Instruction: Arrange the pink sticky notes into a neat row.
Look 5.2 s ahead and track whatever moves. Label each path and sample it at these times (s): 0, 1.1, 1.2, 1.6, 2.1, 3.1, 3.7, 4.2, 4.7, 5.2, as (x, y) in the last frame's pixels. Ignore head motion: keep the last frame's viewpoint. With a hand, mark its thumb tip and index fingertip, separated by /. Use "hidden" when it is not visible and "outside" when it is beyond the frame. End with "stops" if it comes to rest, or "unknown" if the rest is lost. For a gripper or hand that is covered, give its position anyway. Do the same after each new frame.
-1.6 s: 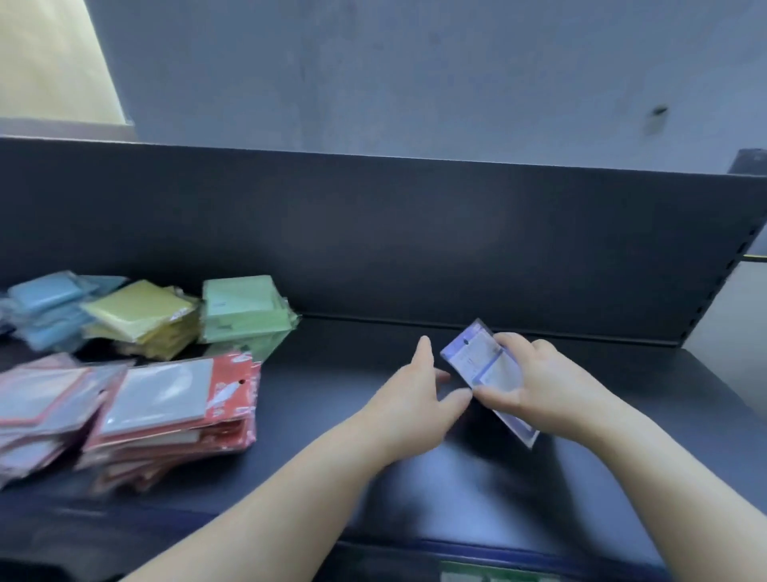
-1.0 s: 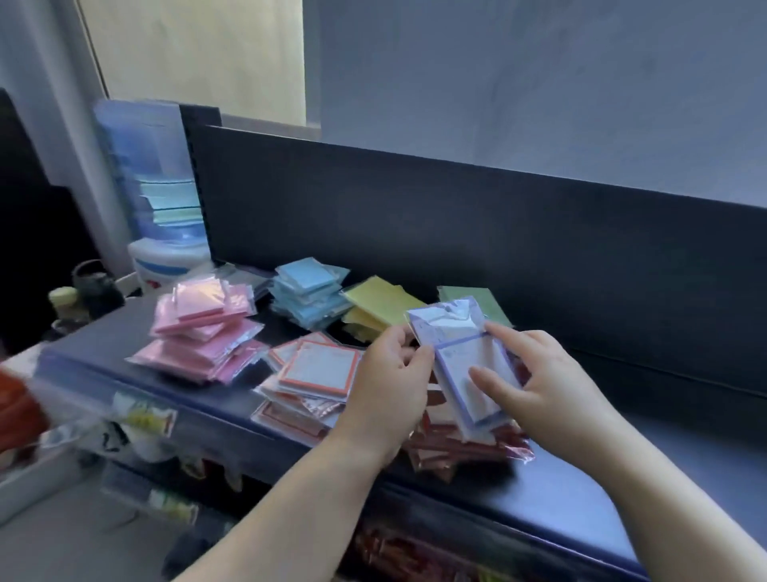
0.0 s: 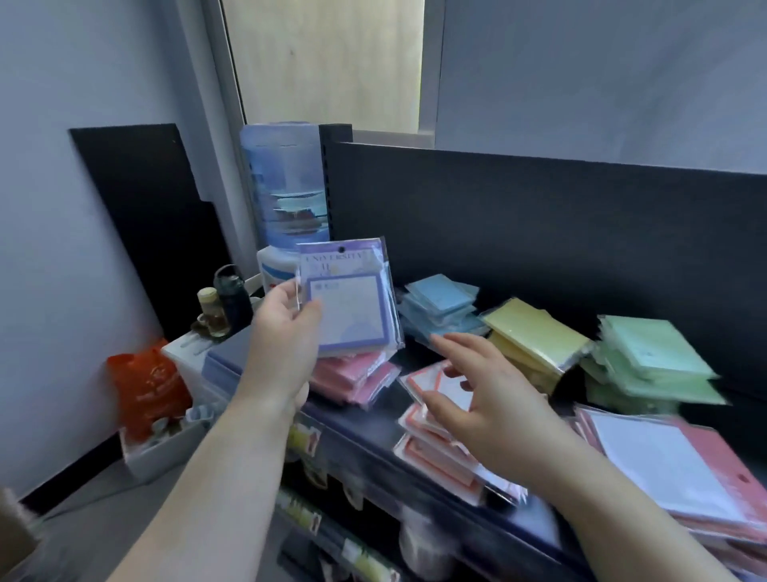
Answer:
stack of pink sticky notes: (352, 374) (330, 344) (332, 347) (332, 341) (331, 342) (757, 509) outside outside outside outside
left hand: (318, 293)/(320, 279) (316, 316)/(332, 314) (315, 313)/(330, 315) (322, 309)/(340, 319) (333, 314)/(347, 314) (759, 463)/(766, 442) outside outside outside outside
right hand: (420, 385)/(426, 322) (342, 321)/(381, 305) (337, 323)/(372, 311) (341, 318)/(361, 319) (338, 321)/(360, 315) outside outside outside outside outside

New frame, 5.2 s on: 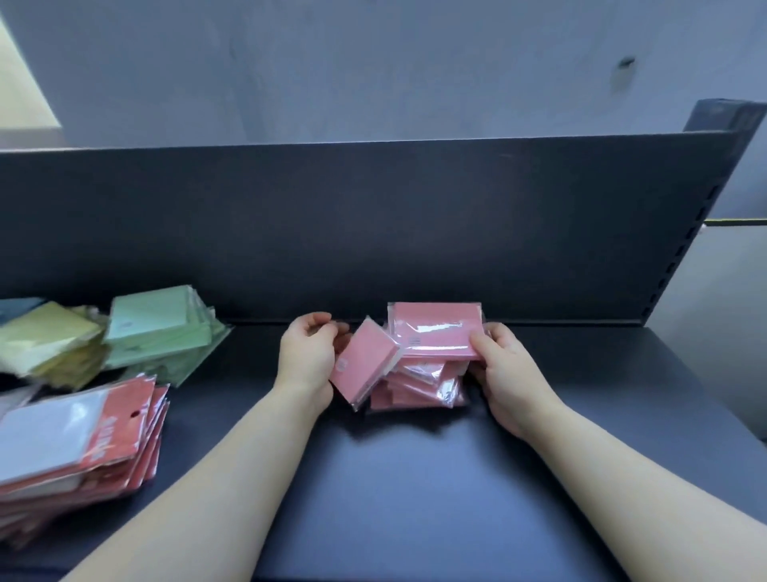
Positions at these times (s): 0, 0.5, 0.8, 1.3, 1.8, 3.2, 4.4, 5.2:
stack of pink sticky notes: (425, 356) (426, 352) (427, 350) (436, 354) (441, 353) (443, 346) (465, 366) (488, 339)
small pink sticky note pack: (364, 361) (352, 452) stops
bunch of small pink sticky notes: hidden hidden hidden hidden (375, 347) (336, 368) (288, 366) (288, 366)
left hand: (332, 322)/(335, 317) (396, 345)/(365, 313) (406, 399)/(379, 301) (408, 369)/(402, 315) (386, 353)/(382, 339) (365, 347)/(348, 341) (390, 363)/(397, 336) (364, 356)/(328, 296)
right hand: (467, 333)/(458, 336) (474, 326)/(466, 329) (473, 328)/(466, 331) (483, 338)/(499, 312) (493, 335)/(503, 326) (478, 319)/(488, 301) (478, 360)/(485, 337) (501, 333)/(493, 325)

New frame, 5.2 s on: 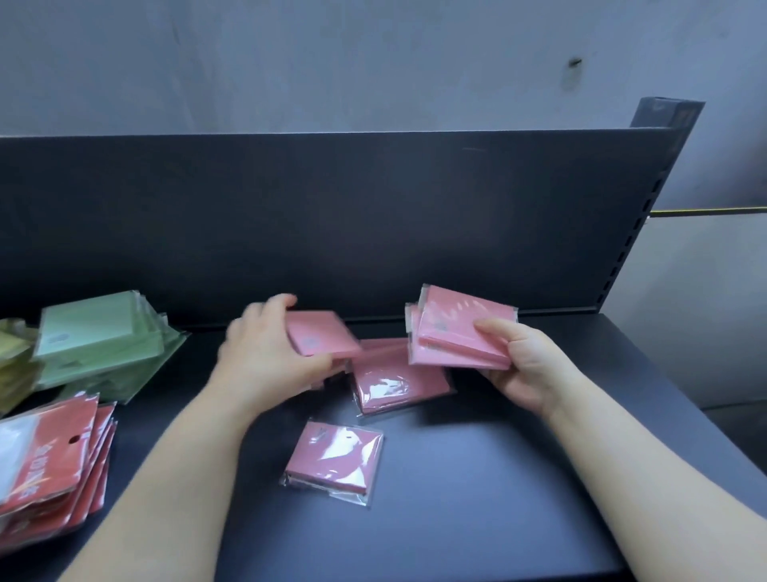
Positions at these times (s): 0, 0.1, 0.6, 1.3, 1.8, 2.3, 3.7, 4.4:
stack of pink sticky notes: (459, 332) (439, 354) (398, 383) (399, 382) (405, 365) (392, 370) (474, 309) (469, 311)
square pink sticky note pack: (320, 334) (309, 351) (306, 338) (256, 349) stops
left hand: (334, 357)/(294, 296) (310, 380)/(278, 319) (370, 409)/(351, 338) (357, 401)/(333, 329) (335, 353)/(328, 352) (345, 337)/(333, 306) (422, 266)/(443, 274) (424, 308)/(431, 300)
right hand: (471, 326)/(464, 318) (454, 348)/(443, 340) (415, 373)/(413, 349) (412, 372)/(406, 350) (416, 350)/(411, 339) (404, 361)/(405, 334) (490, 330)/(496, 282) (489, 325)/(498, 302)

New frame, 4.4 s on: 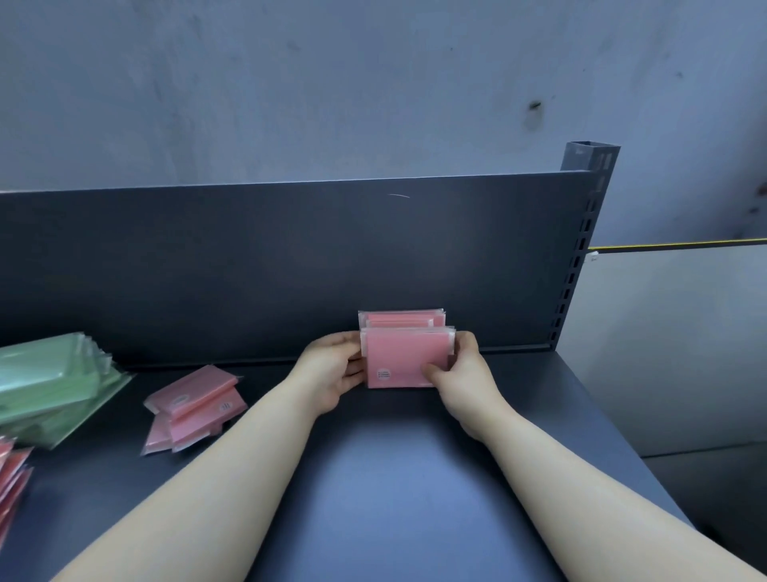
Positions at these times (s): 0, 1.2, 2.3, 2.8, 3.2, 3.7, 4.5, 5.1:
bunch of small pink sticky notes: (198, 421) (198, 421) (198, 421) (198, 421) (198, 421) (222, 406) (351, 452) (357, 446)
square pink sticky note pack: (192, 391) (192, 391) (192, 391) (192, 391) (192, 391) (201, 387) (339, 423) (354, 406)
square pink sticky note pack: hidden (353, 340) (381, 367) (419, 362) (413, 369) stops
left hand: (365, 347)/(374, 339) (330, 329)/(334, 324) (354, 329)/(369, 337) (371, 381)/(369, 352) (298, 430)/(300, 389) (191, 398)/(176, 377) (318, 438)/(312, 388) (317, 407)/(303, 361)
right hand: (428, 365)/(437, 341) (424, 362)/(425, 336) (435, 353)/(443, 322) (422, 374)/(434, 321) (408, 383)/(416, 337) (230, 524)/(220, 464) (350, 432)/(356, 404) (367, 426)/(364, 383)

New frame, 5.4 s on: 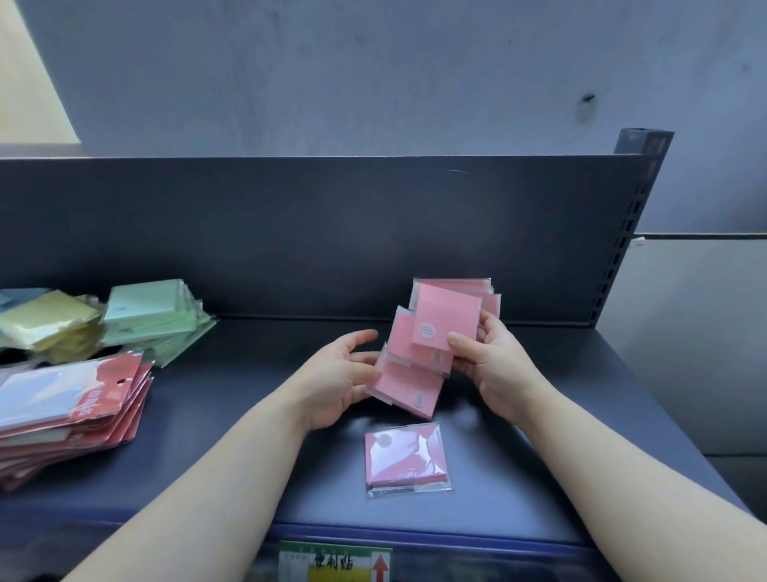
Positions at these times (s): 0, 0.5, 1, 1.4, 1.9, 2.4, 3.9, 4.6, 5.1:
stack of pink sticky notes: (458, 294) (458, 294) (458, 294) (458, 294) (458, 294) (458, 294) (458, 294) (456, 315) (458, 315)
small pink sticky note pack: (406, 458) (406, 458) (406, 458) (406, 458) (406, 458) (406, 458) (428, 352) (487, 343) (479, 337)
bunch of small pink sticky notes: (411, 370) (396, 374) (381, 359) (386, 358) (403, 366) (473, 346) (481, 319) (474, 326) (471, 316)
square pink sticky note pack: (446, 318) (433, 332) (476, 327) (475, 321) (478, 316) (478, 316) (478, 316) hidden hidden
left hand: (379, 377)/(379, 335) (385, 363)/(388, 337) (364, 347)/(365, 327) (369, 347)/(374, 328) (390, 360)/(395, 328) (410, 389)/(416, 354) (400, 364)/(404, 354) (455, 343)/(431, 315) (466, 342)/(450, 314)
right hand: (448, 337)/(452, 310) (438, 346)/(442, 327) (498, 340)/(495, 318) (446, 331)/(452, 305) (410, 373)/(430, 359) (471, 349)/(477, 323) (441, 364)/(433, 343) (493, 318)/(497, 304) (476, 352)/(490, 308)

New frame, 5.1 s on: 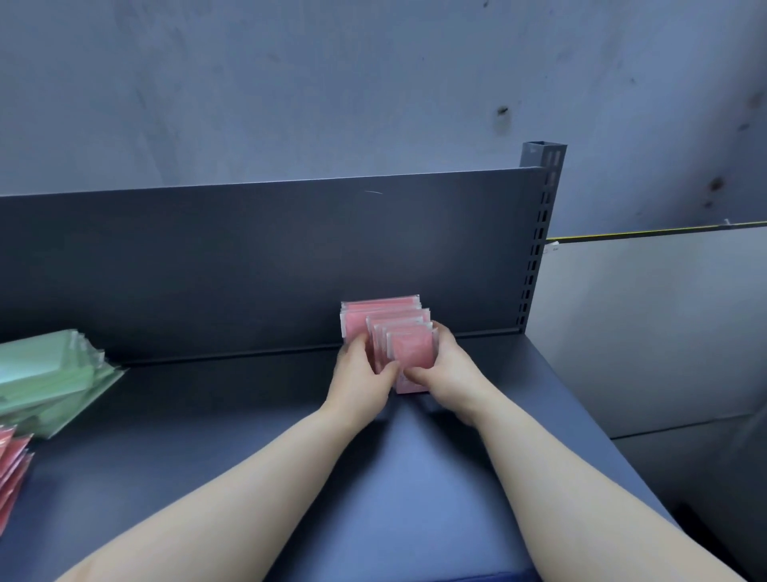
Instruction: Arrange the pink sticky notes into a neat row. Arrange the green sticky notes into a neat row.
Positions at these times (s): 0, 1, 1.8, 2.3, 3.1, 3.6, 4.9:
stack of green sticky notes: (52, 380) (52, 380) (52, 380) (52, 380) (52, 380) (53, 375) (196, 367)
left hand: (397, 365)/(381, 335) (351, 330)/(341, 322) (391, 375)/(402, 334) (368, 376)/(366, 337) (96, 394)/(102, 361) outside (141, 346)/(165, 365)
right hand: (408, 373)/(420, 326) (405, 375)/(409, 338) (395, 376)/(405, 335) (398, 364)/(427, 300) (147, 433)/(151, 377) (67, 370)/(144, 358) (189, 365)/(190, 364)

